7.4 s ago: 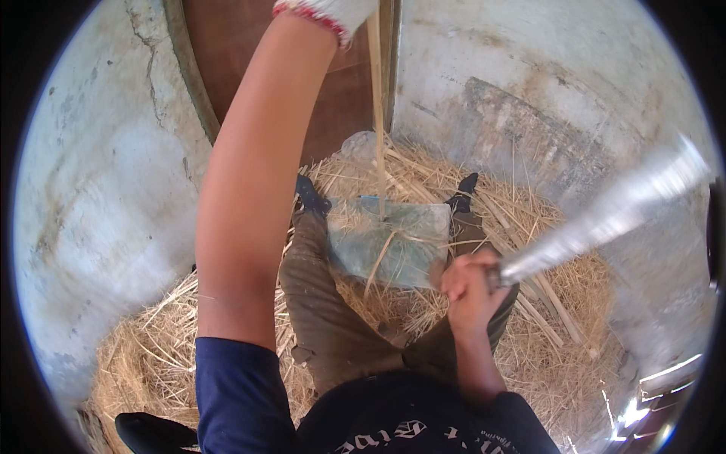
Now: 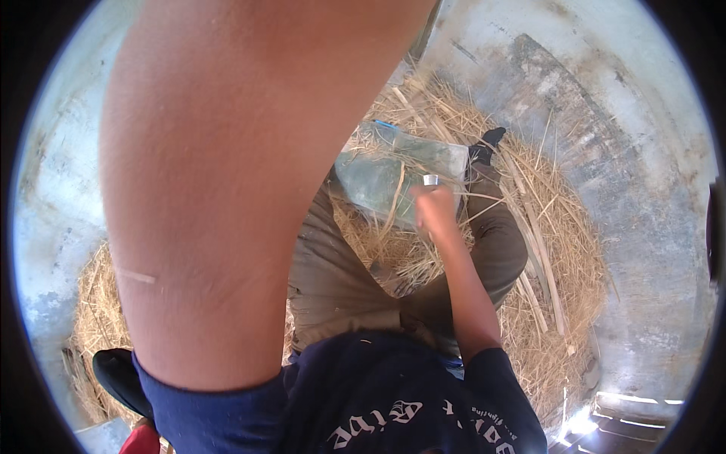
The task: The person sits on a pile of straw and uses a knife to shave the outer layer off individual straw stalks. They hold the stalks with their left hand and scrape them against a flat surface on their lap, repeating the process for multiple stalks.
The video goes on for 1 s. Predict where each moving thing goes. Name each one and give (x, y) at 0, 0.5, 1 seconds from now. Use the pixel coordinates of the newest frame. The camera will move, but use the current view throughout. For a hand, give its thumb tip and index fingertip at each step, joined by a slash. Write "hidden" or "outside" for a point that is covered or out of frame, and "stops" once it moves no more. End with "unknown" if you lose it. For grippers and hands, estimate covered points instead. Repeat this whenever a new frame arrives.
long steel knife: (430, 179) (555, 148) (429, 148)
right hand: (428, 193)/(428, 201) (491, 163)/(490, 177) (397, 217)/(402, 225)

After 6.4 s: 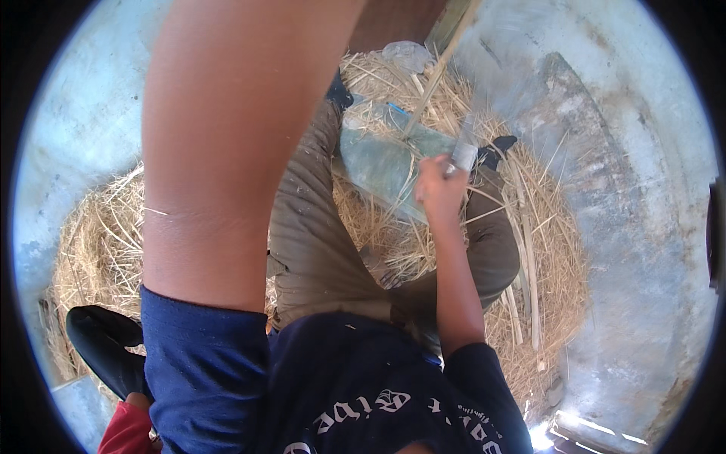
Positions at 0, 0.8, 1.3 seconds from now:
long steel knife: (467, 138) (453, 120) (468, 116)
long thin straw-colored stalk: (446, 57) (481, 20) (485, 31)
right hand: (421, 169)/(426, 180) (418, 178)/(428, 184) (454, 181)/(460, 190)

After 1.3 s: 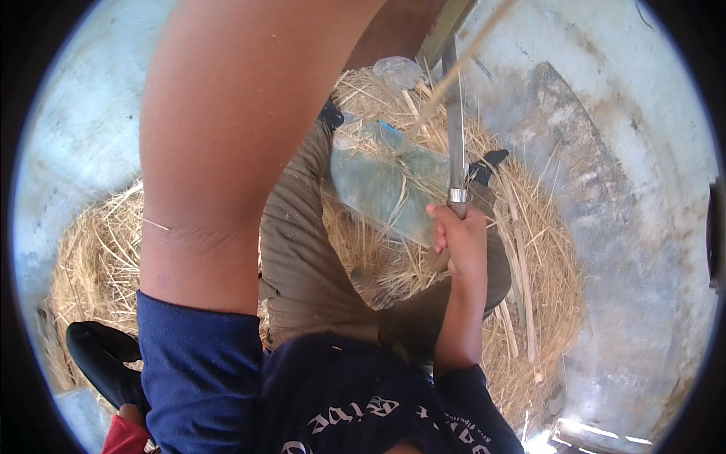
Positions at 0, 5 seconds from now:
long steel knife: (456, 138) (426, 175)
right hand: (443, 206)/(449, 215) (399, 229)/(403, 238)

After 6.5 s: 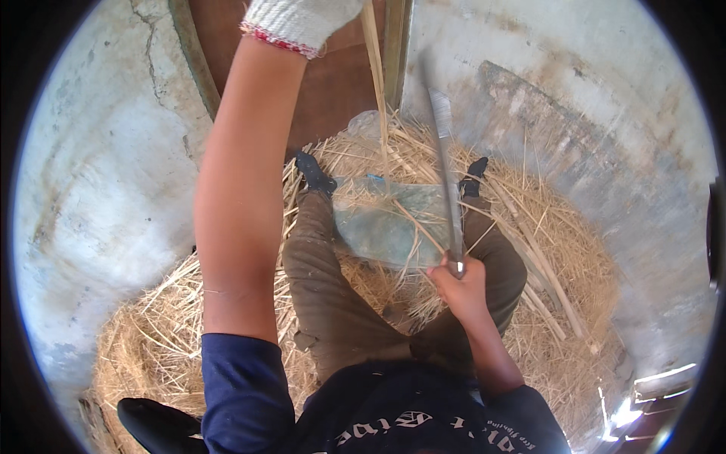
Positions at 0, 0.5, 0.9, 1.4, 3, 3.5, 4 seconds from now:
long steel knife: (448, 187) (424, 184) (422, 186) (574, 245) (440, 215) (434, 227) (558, 209)
long thin straw-colored stalk: (374, 62) (381, 56) (393, 97) (373, 110) (424, 90) (404, 60) (374, 77)
right hand: (436, 265)/(444, 277) (422, 263)/(430, 275) (412, 242)/(418, 249) (445, 233)/(454, 253) (434, 288)/(443, 293) (420, 330)/(441, 332) (458, 271)/(465, 285)

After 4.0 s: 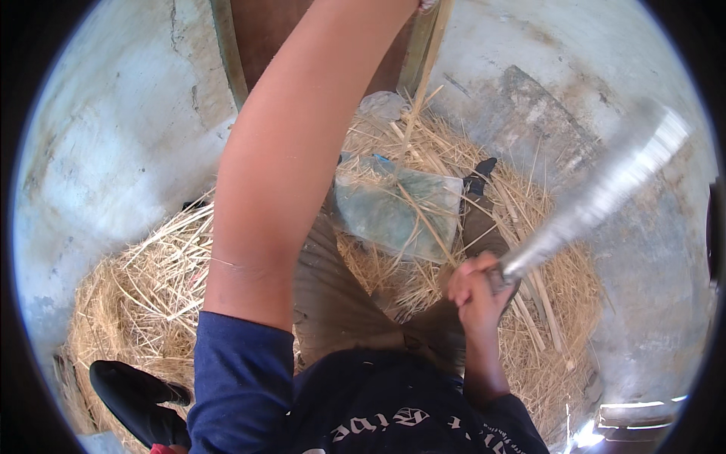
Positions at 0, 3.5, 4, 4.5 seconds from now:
long steel knife: (573, 221) (406, 211) (395, 191) (408, 223)
long thin straw-colored stalk: (432, 51) hidden hidden (377, 35)
right hand: (466, 264)/(471, 280) (398, 223)/(407, 233) (392, 226)/(393, 235) (393, 245)/(396, 251)

